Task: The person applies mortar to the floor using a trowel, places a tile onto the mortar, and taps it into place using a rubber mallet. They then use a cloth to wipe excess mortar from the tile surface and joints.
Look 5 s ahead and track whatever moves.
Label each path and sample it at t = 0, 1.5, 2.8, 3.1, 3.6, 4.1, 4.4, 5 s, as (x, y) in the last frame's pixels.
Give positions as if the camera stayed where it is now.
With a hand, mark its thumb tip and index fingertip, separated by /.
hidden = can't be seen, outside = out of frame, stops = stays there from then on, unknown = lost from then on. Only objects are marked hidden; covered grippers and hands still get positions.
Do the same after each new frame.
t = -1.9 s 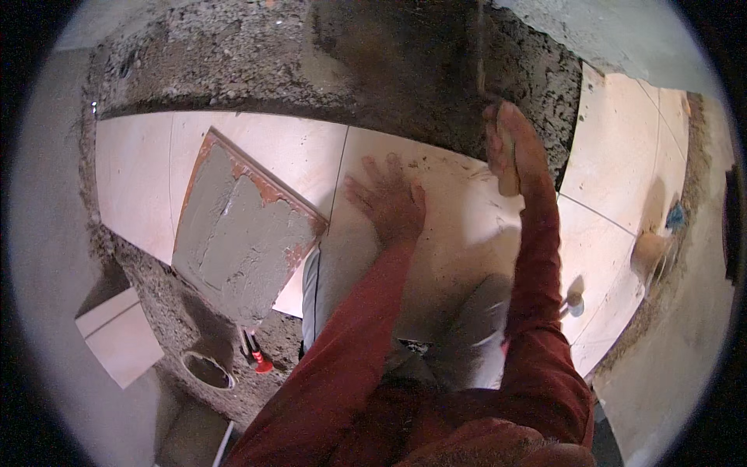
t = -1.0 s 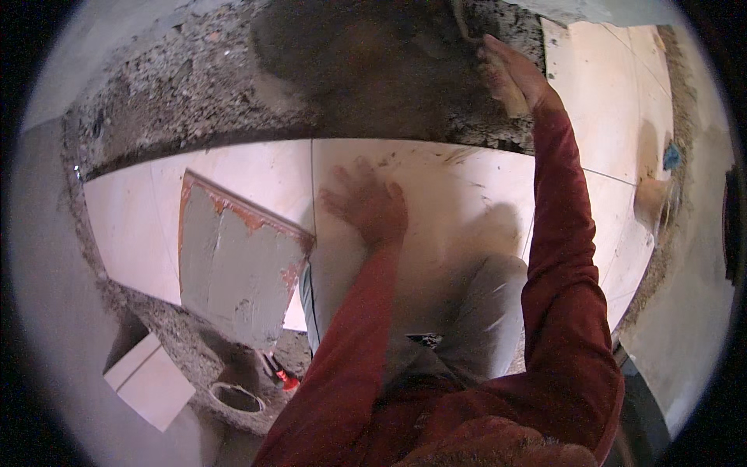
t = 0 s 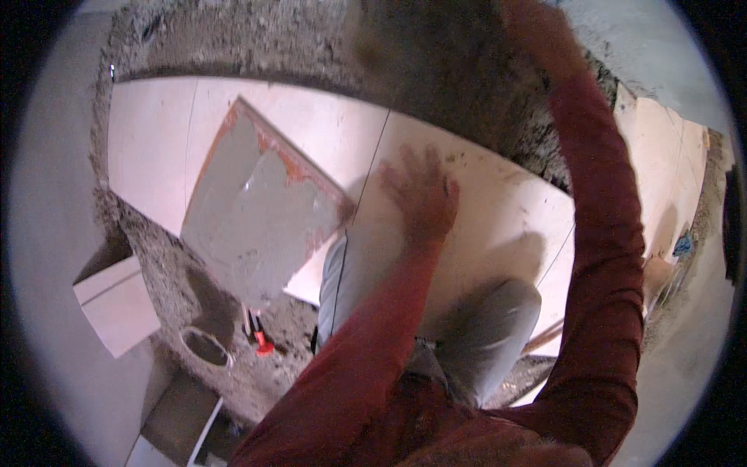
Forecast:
metal trowel with wooden handle: (495, 7) (504, 114) (528, 119) (586, 180) (559, 205) (576, 175) (600, 137) (557, 78)
left hand: (448, 181)/(427, 150) (446, 179)/(424, 148) (434, 173)/(417, 145) (435, 174)/(420, 145) (442, 173)/(426, 143) (435, 171)/(419, 143) stops
right hand: (497, 11)/outside (495, 118)/(485, 121) (527, 120)/(514, 126) (586, 180)/(575, 180) (557, 218)/(567, 210) (579, 192)/(587, 182) (594, 145)/(594, 139) (562, 75)/(548, 77)

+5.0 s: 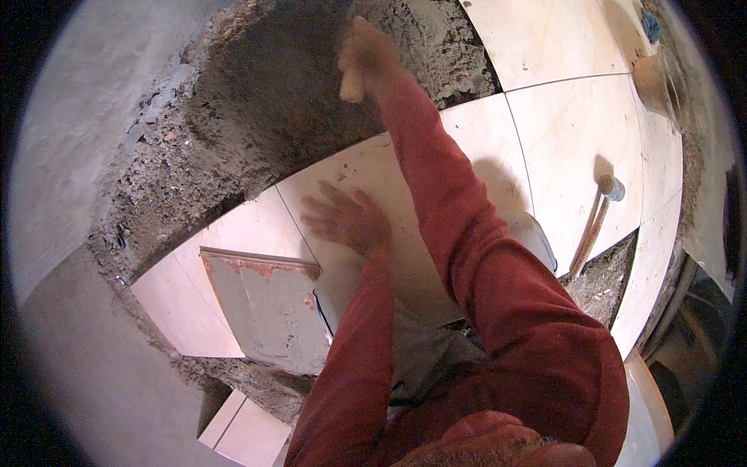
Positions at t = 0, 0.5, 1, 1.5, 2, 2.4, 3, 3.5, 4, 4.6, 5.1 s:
metal trowel with wooden handle: (355, 26) (437, 97) (502, 102) (323, 151) (394, 16) (426, 22) (262, 109) (260, 66) (281, 99) (291, 94) (215, 169)
right hand: (354, 20)/(350, 33) (447, 101)/(435, 112) (504, 98)/(509, 114) (329, 174)/(326, 158) (410, 22)/(412, 19) (430, 19)/(420, 25) (281, 102)/(281, 91) (270, 54)/(262, 47) (302, 100)/(288, 95) (308, 112)/(303, 101) (221, 174)/(229, 179)

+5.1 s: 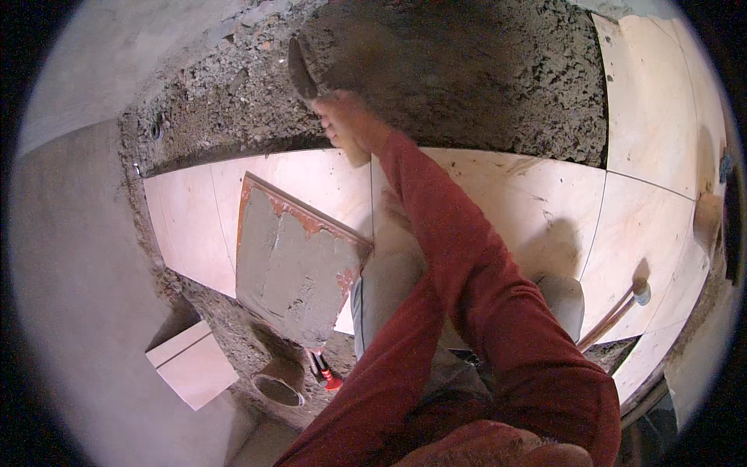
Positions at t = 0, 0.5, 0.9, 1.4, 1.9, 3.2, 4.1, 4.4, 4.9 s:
metal trowel with wooden handle: (313, 98) (394, 82) (524, 62) (579, 67) (546, 21) (582, 141) (537, 150) (505, 151) (427, 118)
left hand: (453, 196)/(423, 172) (451, 189)/(419, 167) (449, 190)/(418, 166) (443, 188)/(414, 166) (442, 189)/(416, 167) (436, 188)/(410, 167) (447, 188)/(418, 166) stops
right hand: (318, 106)/(322, 115) (402, 77)/(406, 93) (524, 79)/(529, 80) (586, 83)/(593, 81) (558, 15)/(545, 17) (580, 147)/(568, 147) (536, 165)/(532, 161) (490, 169)/(499, 158) (443, 135)/(433, 112)

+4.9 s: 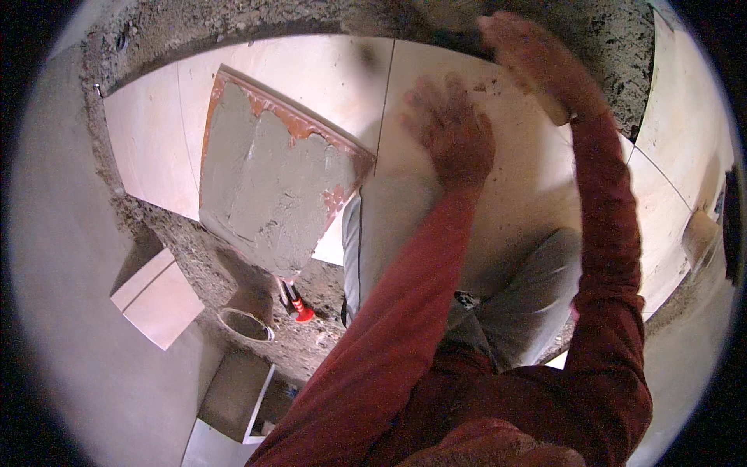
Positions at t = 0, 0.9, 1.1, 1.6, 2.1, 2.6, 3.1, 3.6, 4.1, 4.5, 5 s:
metal trowel with wooden handle: (479, 23) (481, 9) (414, 2) outside outside outside outside outside (631, 28) (633, 27) (647, 48)
right hand: (495, 47)/(485, 20) (504, 28)/outside (430, 17)/(437, 8) outside outside outside outside outside (630, 26)/(631, 32) (632, 32)/(630, 30) (645, 52)/(637, 50)

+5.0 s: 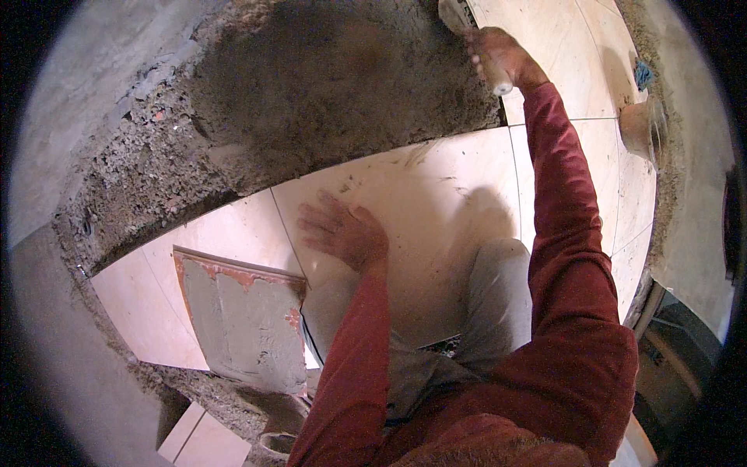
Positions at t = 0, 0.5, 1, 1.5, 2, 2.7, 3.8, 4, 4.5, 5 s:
metal trowel with wooden handle: (467, 33) (505, 83) (496, 124) (297, 158) (549, 116) (505, 126) (428, 82) (298, 100) (216, 122) (222, 119)
right hand: (466, 38)/(462, 42) (521, 76)/(516, 94) (503, 143)/(505, 139) (323, 169)/(325, 157) (568, 140)/(569, 125) (504, 152)/(511, 140) (432, 87)/(426, 98) (296, 98)/(298, 115) (207, 135)/(217, 143) (215, 135)/(223, 131)

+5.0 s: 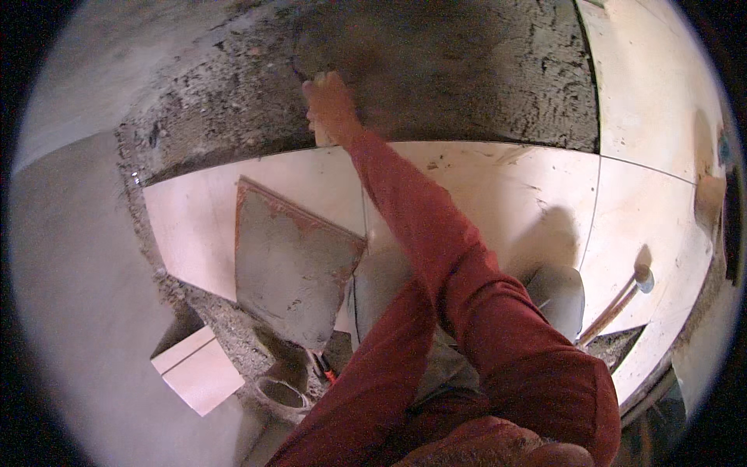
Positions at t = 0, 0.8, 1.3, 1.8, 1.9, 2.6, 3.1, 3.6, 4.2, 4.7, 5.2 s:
metal trowel with wooden handle: (308, 77) (490, 32) (523, 62) (551, 64) (533, 42) (577, 80) (604, 171) (476, 83) (587, 130) (423, 30) (362, 53)
right hand: (298, 91)/(307, 88) (491, 35)/(476, 37) (525, 65)/(507, 64) (556, 68)/(544, 71) (533, 41)/(521, 45) (578, 83)/(568, 81) (610, 189)/(617, 187) (478, 99)/(482, 100) (595, 130)/(590, 148) (427, 25)/(421, 36) (357, 52)/(365, 67)

